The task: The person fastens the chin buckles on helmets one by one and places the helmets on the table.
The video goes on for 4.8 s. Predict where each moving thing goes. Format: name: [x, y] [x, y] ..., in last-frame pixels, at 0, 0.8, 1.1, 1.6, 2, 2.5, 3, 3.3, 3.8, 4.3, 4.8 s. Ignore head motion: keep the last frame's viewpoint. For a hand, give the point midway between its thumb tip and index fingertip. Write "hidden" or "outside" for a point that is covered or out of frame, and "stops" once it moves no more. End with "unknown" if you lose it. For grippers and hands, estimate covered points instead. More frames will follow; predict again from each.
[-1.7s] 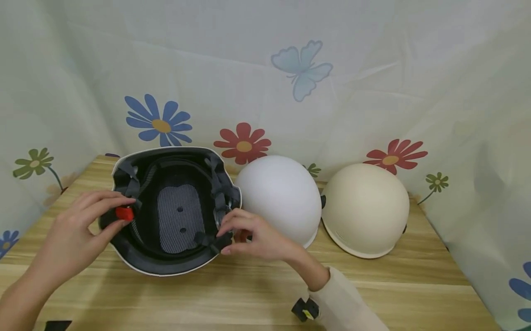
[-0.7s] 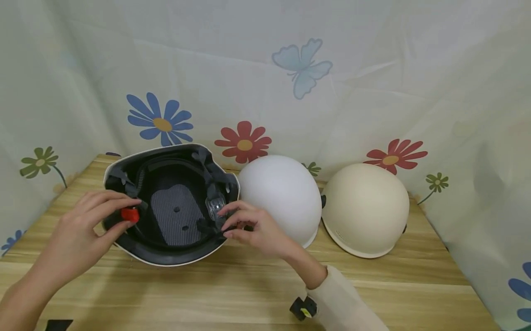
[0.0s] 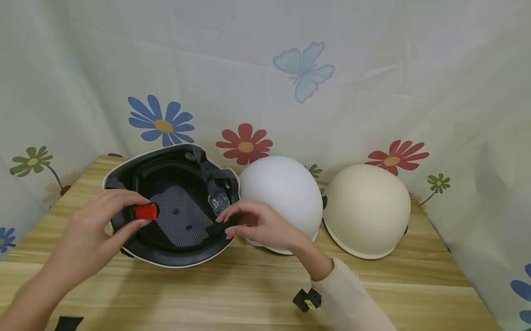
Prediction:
left hand: [145, 215] [167, 219] [173, 221] [175, 221] [176, 221] [181, 219] [177, 218] stops
right hand: [222, 226] [211, 215] [206, 219] [205, 218] [201, 218] [204, 220] [200, 216] [200, 214] [202, 212] [199, 215] [192, 219]

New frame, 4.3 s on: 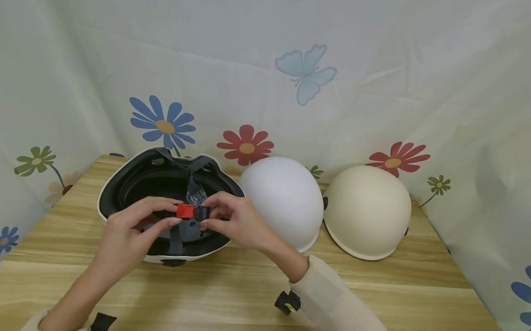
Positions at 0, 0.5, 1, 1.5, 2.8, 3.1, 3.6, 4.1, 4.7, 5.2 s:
white helmet with black lining and red buckle: [170, 205] [170, 206] [164, 205] [167, 204] [162, 198] [156, 196] [163, 199] [173, 198] [171, 205] [169, 209]
left hand: [176, 215] [176, 217] [179, 247] [168, 246] [184, 243] [181, 234] [146, 201] [129, 191] [114, 193] [126, 200]
right hand: [200, 216] [194, 219] [209, 216] [228, 218] [217, 222] [226, 213] [237, 212] [235, 215] [233, 209] [229, 210]

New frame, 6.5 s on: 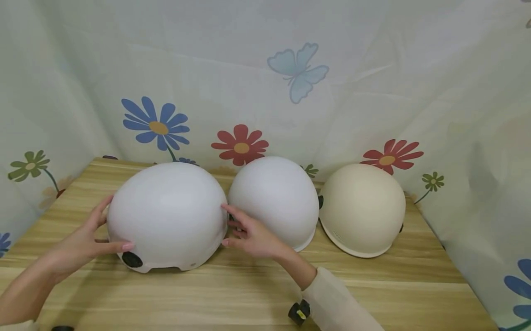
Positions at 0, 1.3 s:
white helmet with black lining and red buckle: [168, 216] [174, 194]
left hand: [120, 214] [136, 195]

